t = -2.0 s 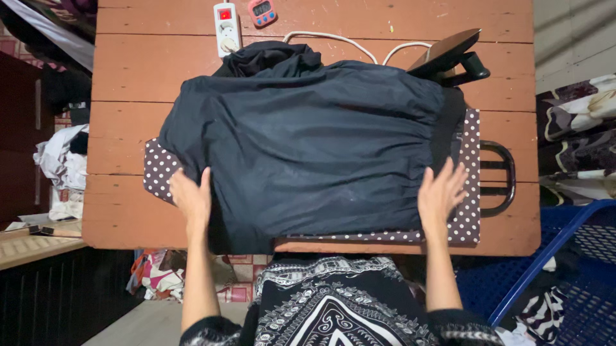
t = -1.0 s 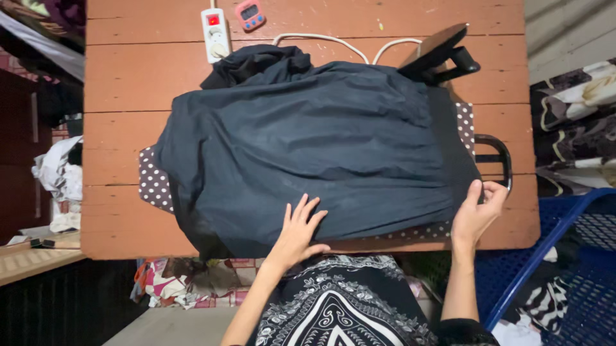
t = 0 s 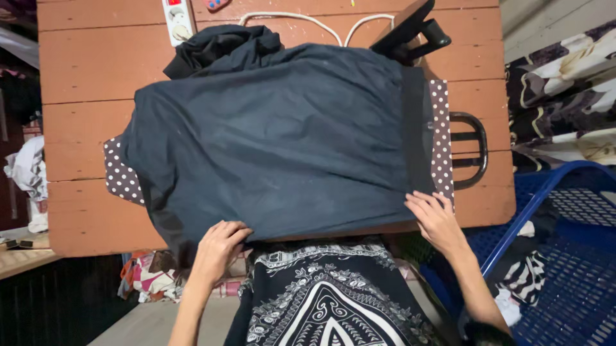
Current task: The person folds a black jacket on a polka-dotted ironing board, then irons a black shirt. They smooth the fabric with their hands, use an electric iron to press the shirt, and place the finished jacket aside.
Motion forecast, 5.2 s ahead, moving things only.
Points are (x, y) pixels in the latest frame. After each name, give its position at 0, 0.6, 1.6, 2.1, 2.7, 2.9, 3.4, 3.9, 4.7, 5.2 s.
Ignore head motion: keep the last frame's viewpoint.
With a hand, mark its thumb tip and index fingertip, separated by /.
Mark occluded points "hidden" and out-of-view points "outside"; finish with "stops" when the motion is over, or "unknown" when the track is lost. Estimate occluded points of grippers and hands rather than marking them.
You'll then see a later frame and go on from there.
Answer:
black zip-up jacket: (279, 144) (265, 126) (264, 119) (271, 121) (273, 120) (279, 124) (267, 133) (277, 132) stops
left hand: (241, 246)/(249, 230) (241, 130)/(230, 114) (152, 166)/(136, 144) (162, 165)/(152, 157) (178, 161)/(164, 152) (174, 172)/(168, 167) (173, 183)/(154, 164) (173, 174)/(160, 163) (153, 185)/(158, 170) (142, 213)/(145, 199)
right hand: (420, 220)/(407, 201) (363, 137)/(362, 115) (251, 159)/(268, 157) (259, 145)/(269, 149) (362, 126)/(380, 109) (377, 144)/(387, 131) (396, 158)/(405, 143) (348, 149)/(360, 144) (434, 117)/(450, 108) (429, 135)/(453, 122)

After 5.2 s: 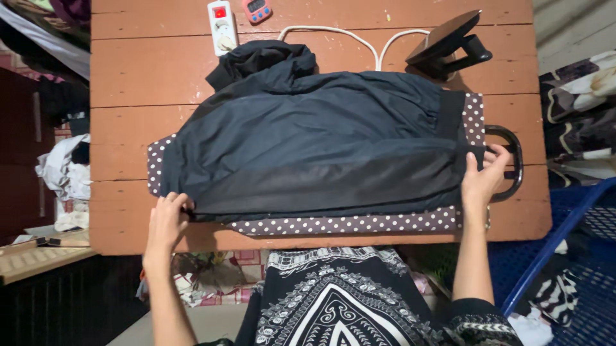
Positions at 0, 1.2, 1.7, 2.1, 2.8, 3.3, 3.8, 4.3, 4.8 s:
black zip-up jacket: (313, 144) (329, 161) (346, 161) (336, 163) (322, 178) (319, 175) (318, 170) (325, 175) (333, 170)
left hand: (182, 216)/(186, 202) (316, 138)/(315, 112) (311, 108)/(296, 95) (274, 101)/(259, 87) (202, 240)/(193, 212) (297, 242)/(279, 229) (210, 143)/(188, 137) (199, 128)/(193, 138) (173, 132)/(179, 141)
right hand: (469, 154)/(495, 142) (412, 120)/(422, 98) (425, 100)/(433, 98) (417, 112)/(434, 102) (430, 198)/(415, 176) (300, 233)/(262, 215) (282, 234)/(264, 231) (351, 163)/(356, 136) (361, 160)/(369, 133)

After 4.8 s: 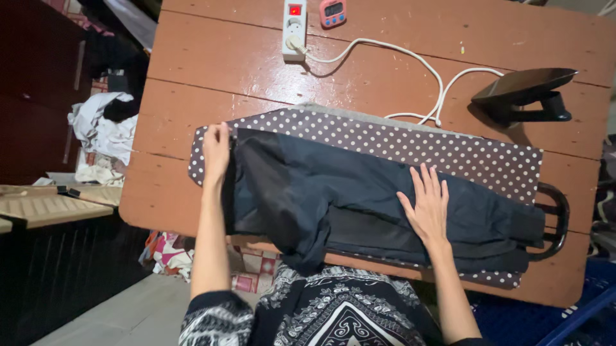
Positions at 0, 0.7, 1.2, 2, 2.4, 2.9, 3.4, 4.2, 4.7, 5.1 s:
black zip-up jacket: (371, 197) (371, 195) (362, 190) (363, 190) (367, 189) (372, 195) (383, 209) (389, 210) (373, 204) (364, 201)
left hand: (225, 125)/(227, 134) (279, 144)/(271, 132) (280, 177)/(281, 159) (286, 177)/(283, 163) (277, 180)/(283, 156) (282, 171)/(279, 159) (286, 150)/(266, 142) (318, 164)/(301, 142) (453, 267)/(462, 228) (398, 181)/(425, 195)
right hand: (401, 194)/(415, 169) (353, 212)/(346, 193) (300, 248)/(287, 241) (344, 166)/(350, 162) (319, 185)/(323, 172) (490, 231)/(466, 206) (511, 237)/(545, 235) (492, 243)/(539, 243) (487, 243)/(487, 245) (445, 239)/(460, 235)

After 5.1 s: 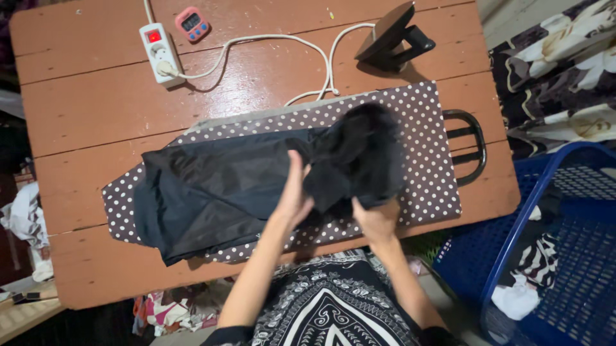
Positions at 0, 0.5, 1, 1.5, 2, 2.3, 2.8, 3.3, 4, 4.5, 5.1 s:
black zip-up jacket: (274, 187) (240, 193) (236, 203) (236, 197) (259, 195) (244, 196) (260, 201) (217, 182) (224, 168) (32, 98) (17, 74)
pink digital timer: (193, 25) (193, 25) (193, 25) (193, 25) (193, 25) (193, 25) (193, 25) (193, 25) (193, 25) (193, 25) (176, 18)
left hand: (295, 156)/(332, 158) (291, 179)/(278, 157) (307, 185)/(291, 158) (312, 191)/(284, 172) (225, 191)/(247, 185) (249, 197)/(221, 192) (291, 224)/(269, 199) (164, 221)/(205, 184) (208, 189)/(212, 183) (24, 142)/(38, 143) (118, 104)/(70, 87)
right hand: (358, 190)/(367, 182) (326, 215)/(322, 181) (309, 188)/(305, 163) (339, 176)/(348, 155) (250, 229)/(244, 190) (278, 181)/(277, 149) (310, 180)/(313, 170) (268, 216)/(249, 207) (287, 167)/(293, 152) (112, 109)/(117, 75) (185, 22)/outside

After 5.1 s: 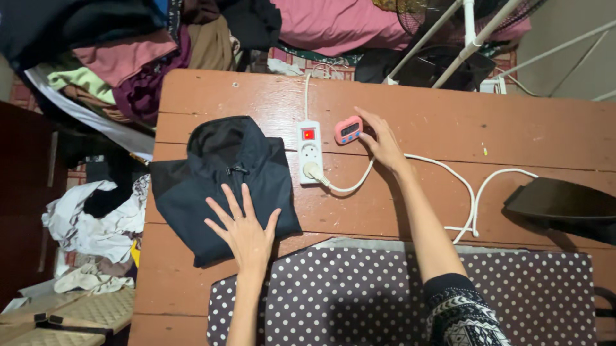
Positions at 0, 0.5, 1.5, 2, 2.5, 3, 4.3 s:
black zip-up jacket: (226, 190) (229, 186) (245, 170) stops
black shirt: hidden hidden hidden outside (603, 325) outside outside
left hand: (277, 208)/(241, 184) (280, 204)/(249, 180) (392, 308)/(389, 277) (589, 341)/outside outside outside outside
right hand: (359, 137)/(358, 109) (357, 139)/(357, 115) (434, 297)/(449, 277) outside (545, 345)/(559, 345) outside outside

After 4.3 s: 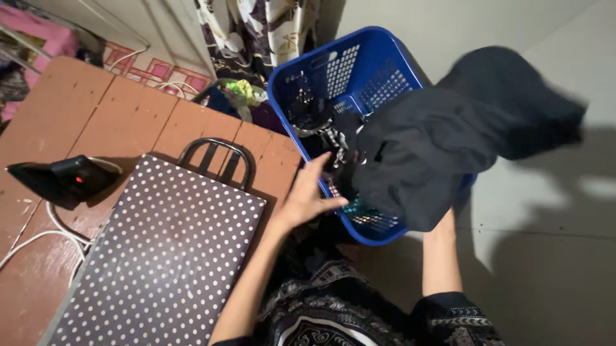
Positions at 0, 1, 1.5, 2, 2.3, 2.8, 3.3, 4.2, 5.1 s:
black shirt: (448, 135) (187, 282) (199, 289) (213, 296) outside outside outside outside outside
left hand: (340, 199)/(326, 156) (70, 335)/(67, 338) outside outside outside outside (208, 303)/(199, 299) (145, 312)/(116, 318) (147, 301)/(122, 297)
right hand: (428, 142)/(431, 126) (295, 144)/(308, 133) (142, 289)/(108, 284) (159, 282)/(164, 274) (142, 252)/(152, 260) (214, 203)/(217, 183) (207, 196)/(209, 179) (224, 212)/(212, 199) (202, 235)/(203, 223)

